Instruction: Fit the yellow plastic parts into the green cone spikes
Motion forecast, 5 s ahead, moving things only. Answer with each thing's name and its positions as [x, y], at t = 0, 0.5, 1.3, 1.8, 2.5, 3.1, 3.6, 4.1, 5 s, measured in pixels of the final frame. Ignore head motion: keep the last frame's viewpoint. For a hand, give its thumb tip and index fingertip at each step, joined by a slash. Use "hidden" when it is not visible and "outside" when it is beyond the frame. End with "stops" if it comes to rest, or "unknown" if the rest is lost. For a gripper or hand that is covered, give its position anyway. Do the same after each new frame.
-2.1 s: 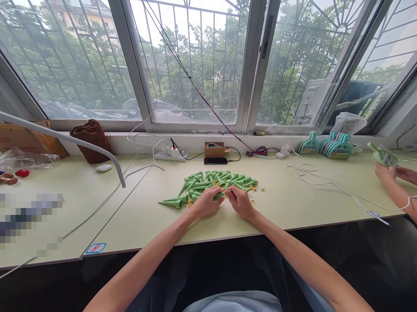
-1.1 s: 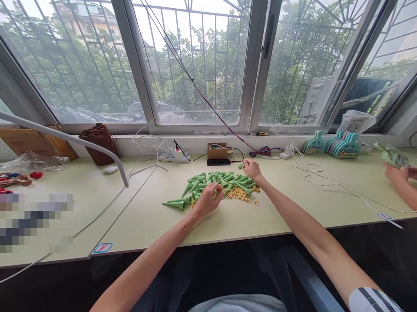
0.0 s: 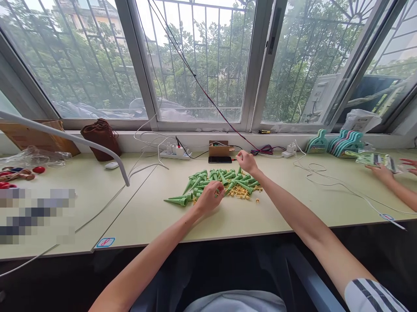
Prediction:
green cone spike: hidden hidden [229, 176] [226, 165] [226, 188] [224, 184] [223, 185] [221, 189] [220, 196]
left hand: [223, 191]/[224, 193] [223, 191]/[223, 193] [223, 191]/[224, 193] [223, 190]/[223, 193] [227, 194]/[228, 190] [225, 191]/[224, 190] [226, 192]/[221, 194] [226, 195]/[219, 197] [215, 180]/[219, 192]
right hand: [237, 157]/[237, 156] [240, 176]/[233, 176] [240, 179]/[234, 180] [232, 168]/[229, 167] [228, 186]/[229, 179] [235, 179]/[235, 184] [237, 180]/[236, 185] [237, 184]/[237, 187] [234, 187]/[232, 189]

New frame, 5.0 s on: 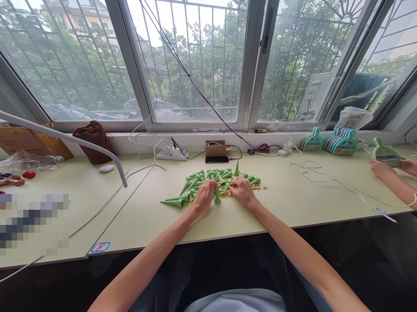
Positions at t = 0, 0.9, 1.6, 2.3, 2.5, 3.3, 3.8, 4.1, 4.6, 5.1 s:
small yellow plastic part: hidden hidden hidden [231, 180] [230, 180] [222, 186] stops
left hand: [212, 181]/[216, 193] [213, 180]/[217, 193] [213, 180]/[216, 193] [213, 180]/[216, 192] [213, 179]/[216, 191] [215, 188]/[219, 192] stops
right hand: [231, 186]/[229, 189] [230, 187]/[229, 191] [230, 188]/[231, 191] [231, 180]/[231, 184] [231, 179]/[230, 182] [225, 184]/[224, 187] [225, 182]/[224, 186] [226, 180]/[225, 184] [225, 181]/[225, 184] [222, 185]/[221, 183]

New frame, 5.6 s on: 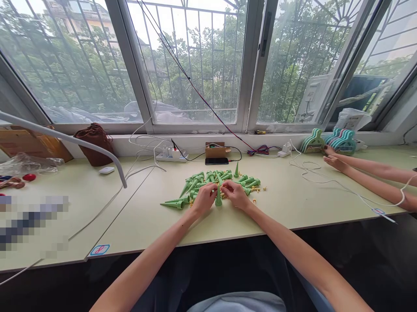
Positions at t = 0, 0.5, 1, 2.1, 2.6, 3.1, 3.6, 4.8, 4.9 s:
green cone spike: [218, 198] [218, 198] [218, 199] [220, 193] [218, 192] [217, 189] stops
left hand: [216, 191]/[219, 194] [216, 190]/[218, 193] [218, 185]/[218, 195] [220, 200]/[220, 199] [220, 197]/[220, 197] [220, 195]/[220, 195] [219, 190]/[217, 190] [222, 192]/[220, 191] [222, 192]/[220, 191]

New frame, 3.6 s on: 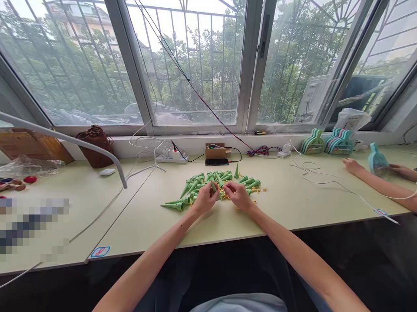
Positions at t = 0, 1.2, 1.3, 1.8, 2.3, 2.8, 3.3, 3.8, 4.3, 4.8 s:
green cone spike: [214, 187] [216, 188] [216, 188] [216, 189] [217, 189] [218, 191] [218, 192] [222, 189] [222, 192] [222, 199]

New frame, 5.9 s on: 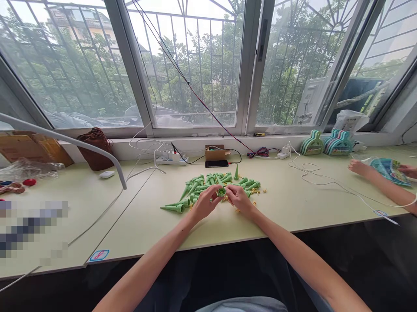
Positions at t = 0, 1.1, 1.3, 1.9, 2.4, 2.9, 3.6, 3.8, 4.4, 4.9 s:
left hand: [222, 197]/[223, 189] [221, 189]/[219, 201] [223, 192]/[219, 201] [224, 197]/[219, 200] [223, 197]/[220, 197] [222, 197]/[225, 195] [219, 186]/[220, 199] [222, 189]/[222, 204] [223, 194]/[218, 201] [223, 196]/[221, 197]

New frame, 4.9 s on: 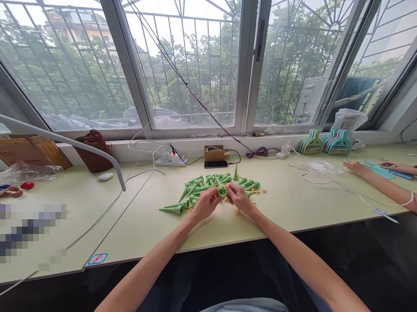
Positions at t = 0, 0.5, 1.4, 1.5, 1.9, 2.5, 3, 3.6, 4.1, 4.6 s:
left hand: [222, 197]/[221, 198] [222, 195]/[219, 196] [222, 191]/[219, 202] [222, 191]/[220, 201] [223, 193]/[220, 201] [224, 197]/[220, 198] [225, 199]/[221, 199] [225, 199]/[223, 197] [223, 195]/[220, 192] [220, 187]/[223, 204]

